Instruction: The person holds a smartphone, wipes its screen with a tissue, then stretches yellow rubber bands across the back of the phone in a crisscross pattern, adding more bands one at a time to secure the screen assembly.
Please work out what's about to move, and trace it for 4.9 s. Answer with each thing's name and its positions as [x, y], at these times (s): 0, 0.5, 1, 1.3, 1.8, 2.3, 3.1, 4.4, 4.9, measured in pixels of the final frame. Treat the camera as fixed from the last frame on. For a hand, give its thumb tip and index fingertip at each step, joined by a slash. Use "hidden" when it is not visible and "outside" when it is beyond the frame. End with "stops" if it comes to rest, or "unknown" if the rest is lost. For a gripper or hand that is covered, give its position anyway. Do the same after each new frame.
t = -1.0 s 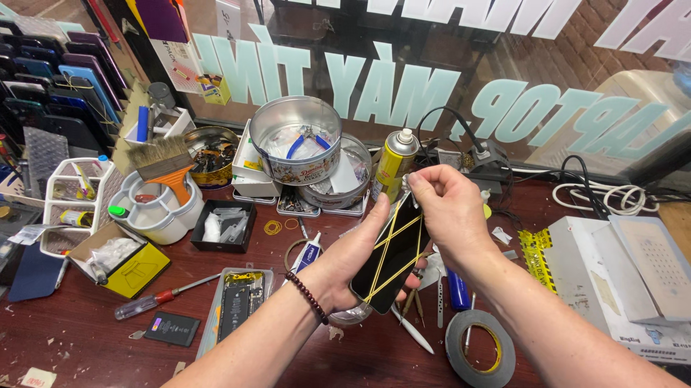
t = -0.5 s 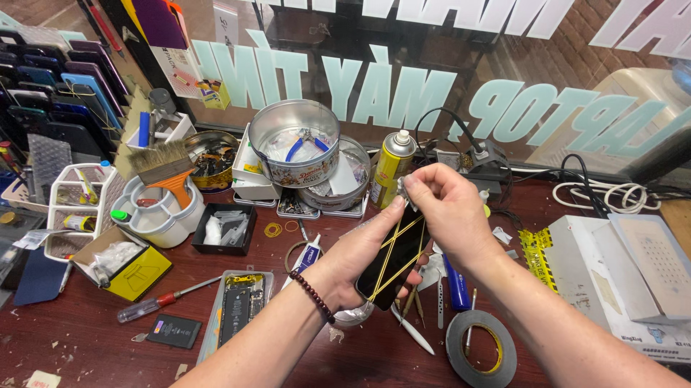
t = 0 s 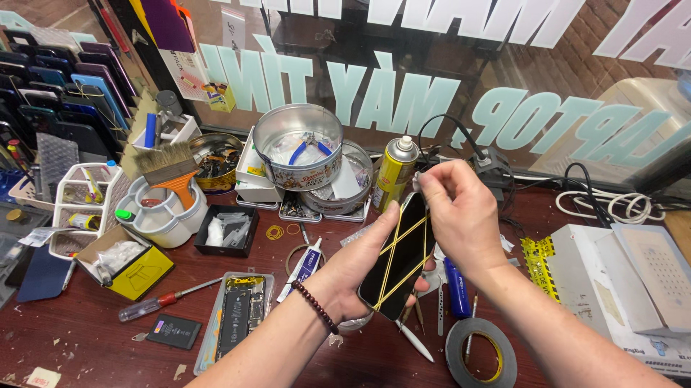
black smartphone wrapped in yellow rubber bands: [399, 257] [394, 266] [390, 260] [390, 257] [393, 251] [385, 246] [385, 225] [363, 217] [379, 216]
small wad of tissue: [417, 181] [396, 207] [398, 202] [388, 210] [390, 214] [377, 223] hidden [390, 242] [399, 226]
left hand: [392, 205]/[424, 241] [390, 205]/[422, 243] [384, 204]/[421, 238] [387, 204]/[418, 226] [392, 205]/[414, 229] [374, 201]/[408, 222] [368, 194]/[396, 214] [327, 194]/[382, 193] [350, 186]/[396, 192]
right hand: [424, 179]/[426, 182] [400, 206]/[407, 203] [402, 204]/[408, 202] [397, 218]/[396, 211] [396, 218]/[395, 212] [388, 228]/[385, 217] [373, 257]/[371, 249] [400, 244]/[401, 236] [408, 229]/[408, 223]

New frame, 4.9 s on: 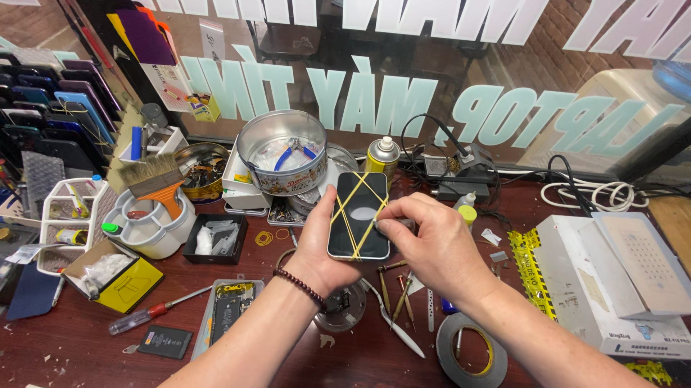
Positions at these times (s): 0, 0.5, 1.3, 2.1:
black smartphone wrapped in yellow rubber bands: [360, 216] [358, 214] [377, 212] [342, 188]
small wad of tissue: [376, 223] [377, 232] hidden [409, 212]
left hand: [330, 187]/[375, 191] [330, 187]/[376, 190] [368, 179]/[391, 192] [306, 154]/[358, 168]
right hand: [385, 226]/[385, 220] [387, 231]/[389, 227] [360, 237]/[361, 229] [417, 215]/[418, 207]

